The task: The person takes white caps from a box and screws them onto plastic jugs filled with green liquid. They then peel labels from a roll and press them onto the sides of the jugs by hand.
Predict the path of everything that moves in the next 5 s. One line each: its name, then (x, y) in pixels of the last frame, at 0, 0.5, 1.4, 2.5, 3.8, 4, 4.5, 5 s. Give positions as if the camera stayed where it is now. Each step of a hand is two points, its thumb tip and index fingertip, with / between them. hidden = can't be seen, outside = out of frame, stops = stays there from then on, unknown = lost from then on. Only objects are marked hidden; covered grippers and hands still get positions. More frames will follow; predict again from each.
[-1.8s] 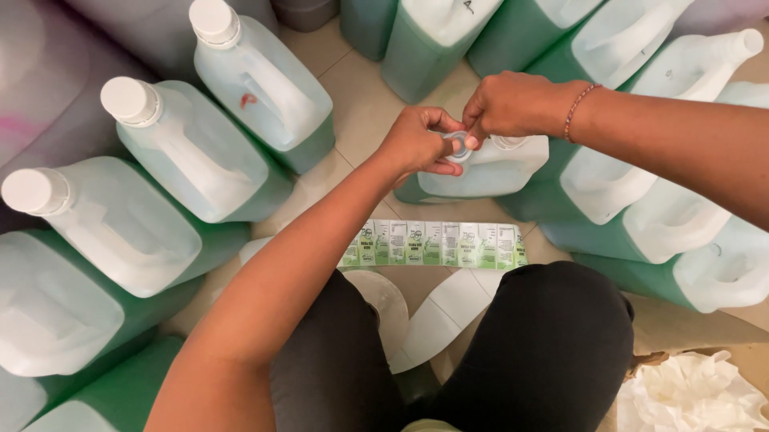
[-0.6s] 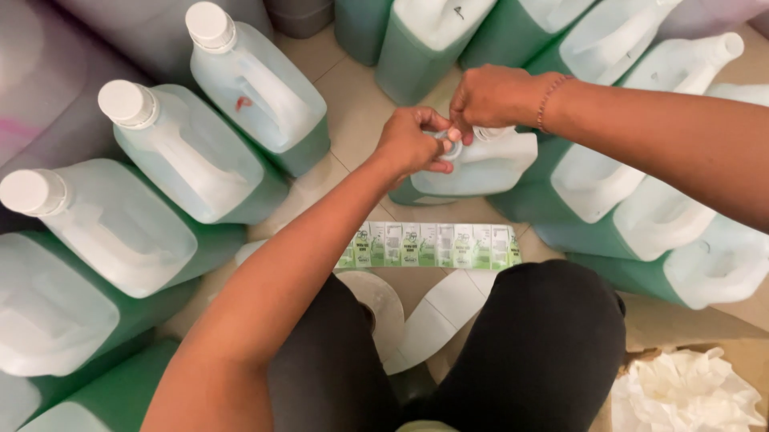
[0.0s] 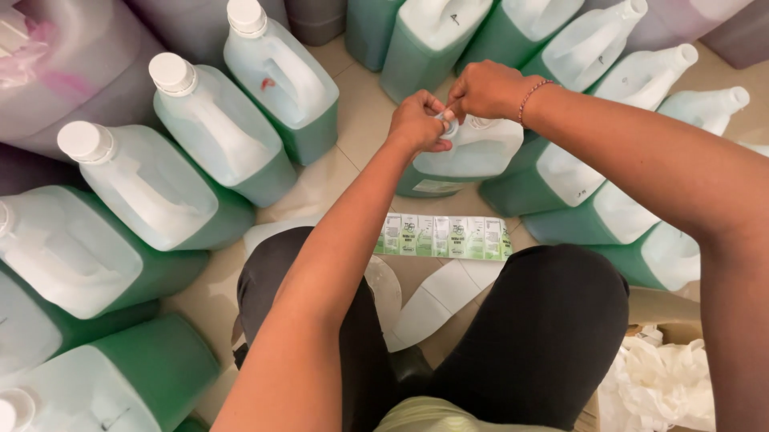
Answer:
labelled plastic jug of green liquid: (460, 156) (461, 140) (460, 154) (466, 149) (459, 156) (458, 157) (453, 158) (451, 160)
white screw cap: (483, 121) (487, 109) (476, 119) (489, 133) (486, 138) (482, 138) stops
right hand: (452, 118)/(454, 115) (456, 114)/(461, 116) (451, 117)/(455, 120) (460, 126)/(467, 125) (453, 128)/(462, 121) (451, 126)/(459, 119) (446, 125)/(454, 120) (455, 114)/(453, 112)

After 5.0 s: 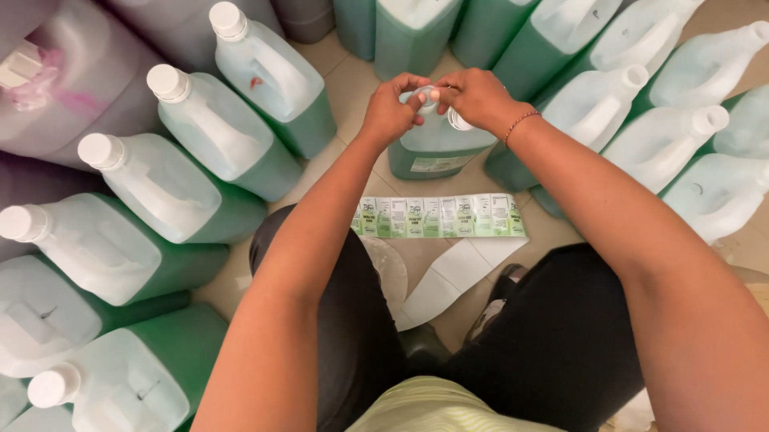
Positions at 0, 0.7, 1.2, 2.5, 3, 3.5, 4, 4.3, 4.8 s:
labelled plastic jug of green liquid: (436, 142) (442, 139) (443, 134) (439, 140) (444, 140) (445, 141) (453, 125) (448, 124) (445, 126)
white screw cap: (461, 120) (479, 107) (486, 125) (464, 128) (459, 121) (471, 116) (478, 92) (473, 90) (469, 98)
left hand: (424, 95)/(426, 86) (438, 68)/(434, 68) (450, 65)/(437, 86) (449, 66)/(441, 82) (441, 42)/(455, 39) (434, 97)/(445, 96) (439, 94)/(445, 86) (437, 92)/(443, 82) (433, 101)/(425, 80)
right hand: (433, 95)/(433, 94) (459, 71)/(467, 86) (456, 87)/(465, 96) (448, 91)/(447, 90) (439, 97)/(435, 98) (436, 101)/(442, 103) (441, 94)/(453, 101) (441, 90)/(450, 97) (432, 94)/(437, 86)

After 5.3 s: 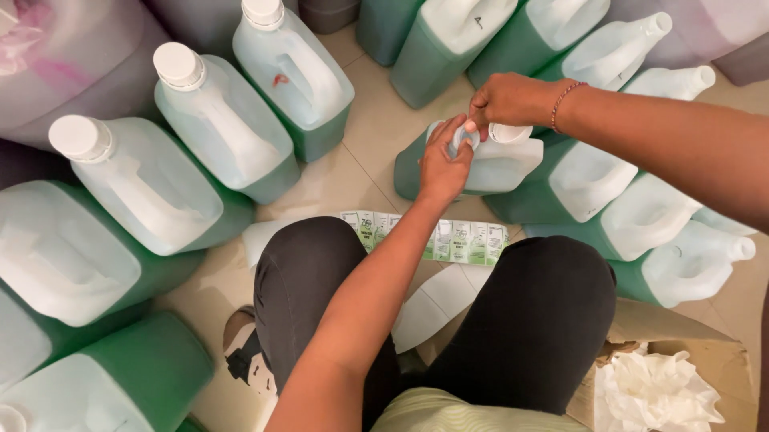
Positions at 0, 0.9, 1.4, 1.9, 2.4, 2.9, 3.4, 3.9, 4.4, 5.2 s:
labelled plastic jug of green liquid: (478, 164) (477, 171) (478, 161) (481, 166) (471, 172) (477, 179) (475, 180) (475, 180) (476, 182) (473, 177)
white screw cap: (509, 132) (509, 146) (504, 139) (502, 142) (515, 187) (517, 172) (497, 184) (494, 176) (492, 177) (506, 166)
left hand: (468, 143)/(463, 116) (469, 142)/(463, 118) (471, 140)/(463, 112) (471, 141)/(467, 114) (465, 131)/(469, 114) (458, 119)/(462, 107) (450, 120)/(451, 115) (450, 132)/(461, 123) (447, 137)/(462, 129) (480, 98)/(468, 100)
right hand: (470, 129)/(481, 135) (465, 140)/(476, 136) (460, 136)/(478, 125) (463, 139)/(481, 130) (497, 142)/(487, 151) (508, 123)/(499, 141) (471, 155)/(468, 127) (473, 144)/(471, 133) (475, 146)/(478, 143) (492, 134)/(494, 116)

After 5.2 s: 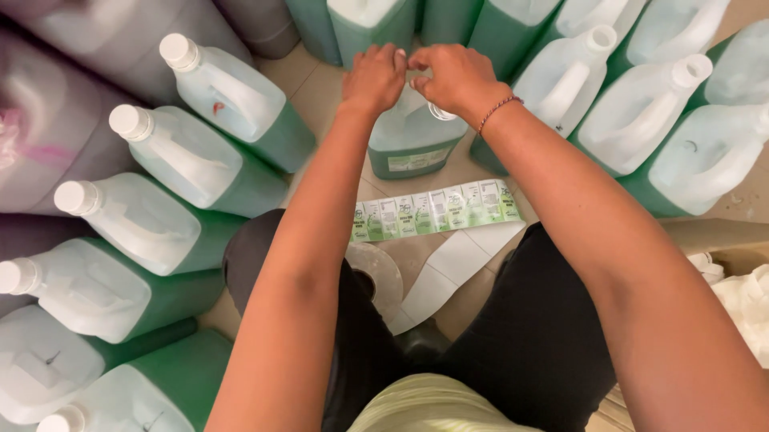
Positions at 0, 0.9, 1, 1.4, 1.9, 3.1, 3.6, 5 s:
labelled plastic jug of green liquid: (415, 132) (426, 111) (429, 104) (425, 125) (422, 132) (424, 130) (419, 129) (420, 136)
white screw cap: (442, 110) (466, 113) (470, 104) (463, 131) (471, 133) (432, 70) (405, 72) (396, 93)
left hand: (397, 54)/(395, 60) (405, 52)/(397, 77) (411, 47)/(399, 69) (413, 73)/(403, 88) (393, 49)/(405, 61) (408, 116)/(392, 74) (408, 108)/(394, 84) (412, 122)/(391, 84)
right hand: (414, 84)/(413, 67) (427, 73)/(442, 91) (432, 64)/(450, 83) (431, 89)/(446, 107) (437, 91)/(447, 108) (398, 39)/(416, 53) (376, 50)/(390, 46) (386, 114)/(403, 79)

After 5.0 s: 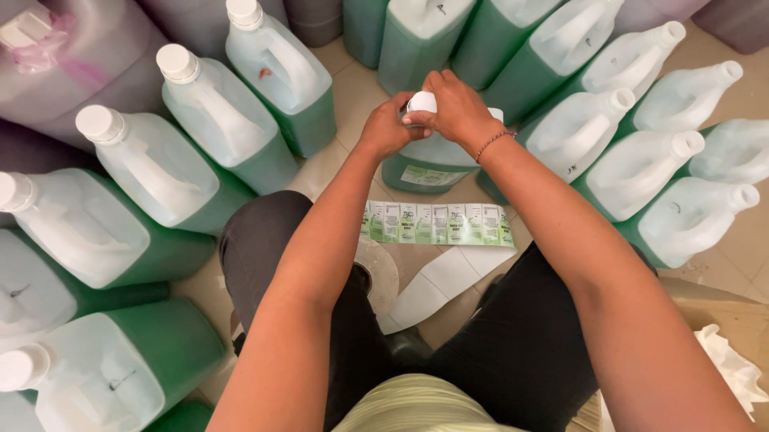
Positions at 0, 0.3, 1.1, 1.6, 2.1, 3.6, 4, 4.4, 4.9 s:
labelled plastic jug of green liquid: (435, 151) (437, 151) (440, 153) (440, 153) (439, 152) (457, 143) (441, 140) (456, 142) (448, 145)
left hand: (430, 136)/(417, 97) (426, 135)/(411, 98) (423, 133)/(413, 96) (428, 132)/(414, 93) (428, 132)/(417, 95) (447, 89)/(443, 82) (437, 108)/(455, 94) (443, 92)/(442, 85) (442, 110)/(464, 86)
right hand: (408, 123)/(430, 94) (405, 95)/(417, 98) (413, 112)/(417, 93) (412, 114)/(422, 96) (409, 113)/(430, 91) (468, 131)/(469, 118) (460, 132)/(457, 116) stops

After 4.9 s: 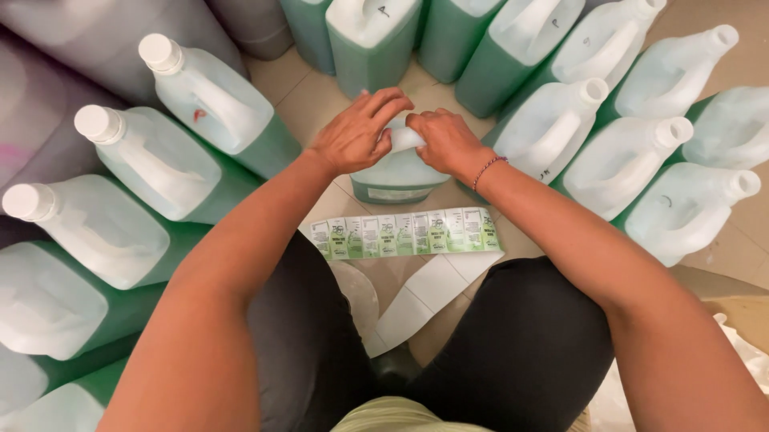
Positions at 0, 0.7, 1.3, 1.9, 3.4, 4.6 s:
left hand: (385, 132)/(404, 104) (386, 131)/(409, 105) (392, 149)/(356, 104) (393, 156)/(355, 108) (398, 156)/(371, 115) (406, 151)/(375, 110)
right hand: (420, 147)/(414, 132) (422, 146)/(417, 131) (401, 154)/(380, 114) (364, 146)/(384, 116) (380, 150)/(381, 122) (365, 143)/(378, 118)

